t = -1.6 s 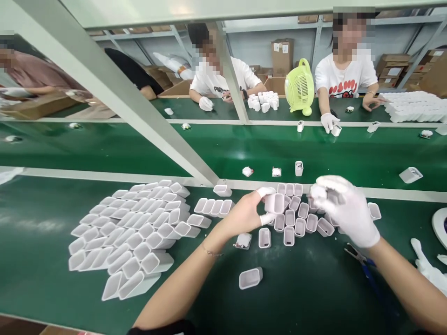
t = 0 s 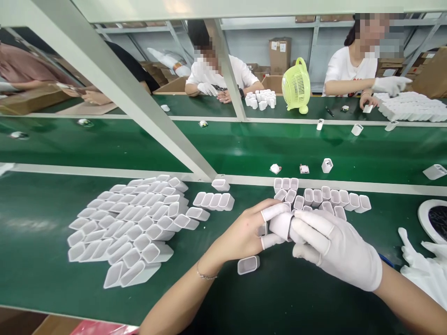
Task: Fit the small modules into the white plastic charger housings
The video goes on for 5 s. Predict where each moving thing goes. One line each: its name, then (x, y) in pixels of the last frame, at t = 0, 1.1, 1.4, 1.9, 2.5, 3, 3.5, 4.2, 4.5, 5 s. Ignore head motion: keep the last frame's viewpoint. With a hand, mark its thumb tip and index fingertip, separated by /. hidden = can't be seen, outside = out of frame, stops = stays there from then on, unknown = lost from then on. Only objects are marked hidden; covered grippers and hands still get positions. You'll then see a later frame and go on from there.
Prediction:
white charger housing: (281, 224) (274, 180) (266, 166) (280, 166) (270, 166) (337, 172) stops
white charger housing: (278, 183) (278, 183) (278, 183) (278, 183) (278, 183) (282, 198) (293, 236) (294, 246) (301, 247) (312, 235)
small white module: (304, 169) (325, 170) (327, 170) (322, 193) (310, 247) (321, 247) (320, 247) (307, 252) (303, 251) (300, 226)
small white module: (276, 168) (276, 168) (276, 168) (313, 167) (313, 212) (313, 254) hidden hidden hidden (314, 259)
left hand: (287, 238)/(294, 210) (275, 173)/(277, 178) (266, 147)/(273, 167) (275, 150)/(280, 173) (268, 176)/(277, 165) unknown
right hand: (294, 242)/(287, 232) (313, 165)/(318, 161) (322, 170)/(326, 169) (307, 174)/(312, 172) (318, 242)/(314, 242) (318, 251)/(328, 240) (323, 254)/(324, 229) (310, 266)/(305, 246) (300, 270)/(293, 228) (295, 226)/(291, 206)

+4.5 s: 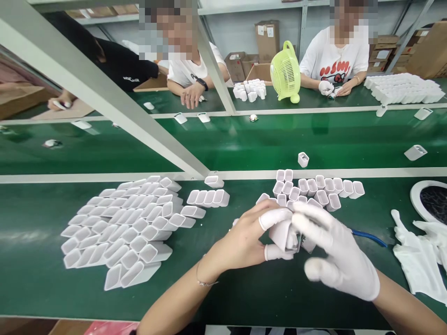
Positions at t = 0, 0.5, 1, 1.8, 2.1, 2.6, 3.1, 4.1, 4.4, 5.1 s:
white charger housing: (282, 234) (297, 222) (257, 180) (269, 159) (281, 162) stops
small white module: (293, 238) (293, 216) hidden hidden hidden hidden hidden hidden hidden hidden
small white module: hidden (308, 245) (308, 245) (307, 242) (304, 238) (303, 236) (298, 246) (295, 244) (297, 247) (298, 240)
white charger housing: (263, 201) (263, 201) (263, 201) (263, 201) (263, 201) (255, 198) (276, 238) (278, 243) (281, 246) (284, 243)
left hand: (297, 257)/(300, 216) (295, 229)/(294, 205) (261, 149)/(266, 170) (264, 168)/(269, 155) (250, 208)/(265, 191) (258, 210)/(259, 191) (277, 246)/(288, 221) (282, 250)/(294, 223) (283, 250)/(294, 227) (291, 253)/(296, 225)
right hand: (291, 257)/(282, 218) (287, 215)/(283, 197) (312, 230)/(308, 209) (304, 250)/(312, 236) (311, 258)/(309, 231) (310, 242)/(306, 232) (310, 247)/(299, 233) (309, 250)/(295, 233) (311, 252)/(298, 243) (308, 249)/(299, 249)

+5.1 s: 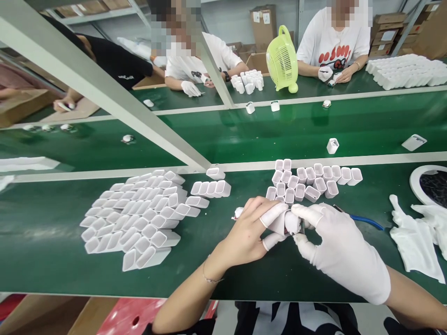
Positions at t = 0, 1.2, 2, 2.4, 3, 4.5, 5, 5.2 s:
white charger housing: (279, 223) (290, 225) (261, 159) (256, 152) (303, 153) stops
white charger housing: (196, 188) (196, 188) (196, 188) (196, 188) (199, 191) (256, 253) (283, 264) (294, 281)
small white module: (238, 213) (238, 213) (238, 213) (238, 213) (230, 210) (269, 249) (288, 256) hidden
left hand: (286, 233)/(290, 208) (294, 232)/(298, 212) (255, 141)/(264, 146) (259, 155)/(261, 142) (208, 198)/(212, 185) (271, 261)/(275, 230) (281, 262)/(291, 248) (283, 281)/(299, 269)
right hand: (303, 229)/(294, 229) (283, 222)/(281, 209) (287, 244)/(278, 237) (275, 228)/(265, 221) (236, 215)/(233, 216) (264, 268)/(258, 216) (275, 259)/(273, 239) (285, 272)/(283, 247)

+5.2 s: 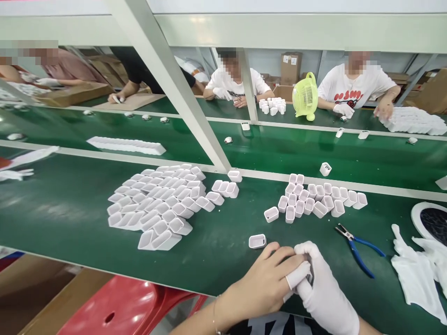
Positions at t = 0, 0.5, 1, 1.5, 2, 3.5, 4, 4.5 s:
white charger housing: (303, 279) (266, 209) (299, 183) (340, 173) (275, 190) (288, 155) (324, 142) (324, 142)
left hand: (292, 279)/(309, 269) (263, 182)/(279, 195) (282, 171)/(287, 173) (317, 150)/(324, 175) (257, 197)/(250, 186) (293, 158)/(290, 154) (262, 183)/(262, 188) (211, 257)/(218, 250)
right hand: (294, 271)/(293, 250) (291, 271)/(279, 260) (294, 256)/(283, 255) (296, 248)/(284, 244) (297, 250)/(283, 246) (294, 252)/(284, 249) unknown

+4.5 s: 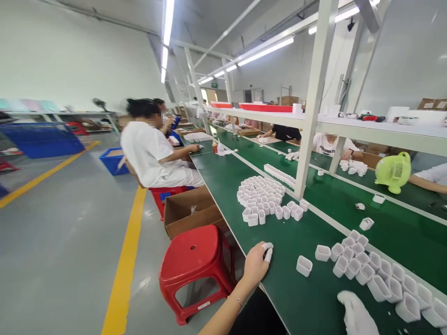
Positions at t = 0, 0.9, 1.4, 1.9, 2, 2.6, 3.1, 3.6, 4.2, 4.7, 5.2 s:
white charger housing: (323, 252) (323, 252) (323, 252) (323, 252) (323, 252) (319, 237) (337, 232) (334, 230) (340, 236) (342, 240) (345, 242)
small white module: (360, 206) (360, 206) (360, 206) (383, 186) (381, 189) (369, 262) (357, 246) (346, 237) (346, 233) (347, 235) (352, 235)
right hand: (343, 292)/(334, 289) (343, 299)/(338, 286) (392, 210)/(396, 208) (384, 200)/(384, 200) (387, 208)/(387, 206) (371, 275)/(378, 271) (350, 251)/(367, 230) (343, 234)/(349, 216) (343, 234)/(351, 217) (339, 227)/(343, 220) (343, 231)/(344, 220)

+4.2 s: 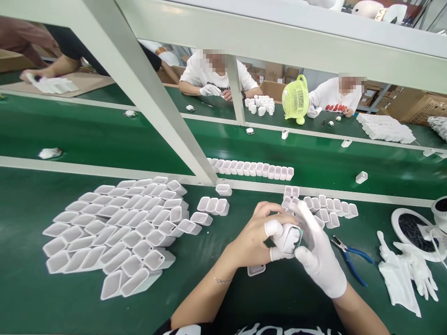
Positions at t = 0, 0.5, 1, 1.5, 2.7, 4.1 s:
white charger housing: (286, 238) (288, 233) (290, 228) (228, 218) (176, 213) (194, 207)
small white module: (293, 238) (292, 231) (295, 225) (228, 217) (183, 212) (201, 205)
bunch of white charger housings: (287, 173) (287, 173) (287, 173) (302, 175) (306, 172) hidden
left hand: (295, 246)/(297, 226) (294, 245)/(298, 230) (295, 238)/(295, 225) (243, 219)/(224, 228) (206, 215)/(174, 226) (216, 212)/(188, 220)
right hand: (293, 255)/(291, 208) (283, 235)/(280, 207) (286, 224)/(281, 202) (300, 178)/(301, 172) (303, 173)/(308, 169) (325, 178)/(329, 179)

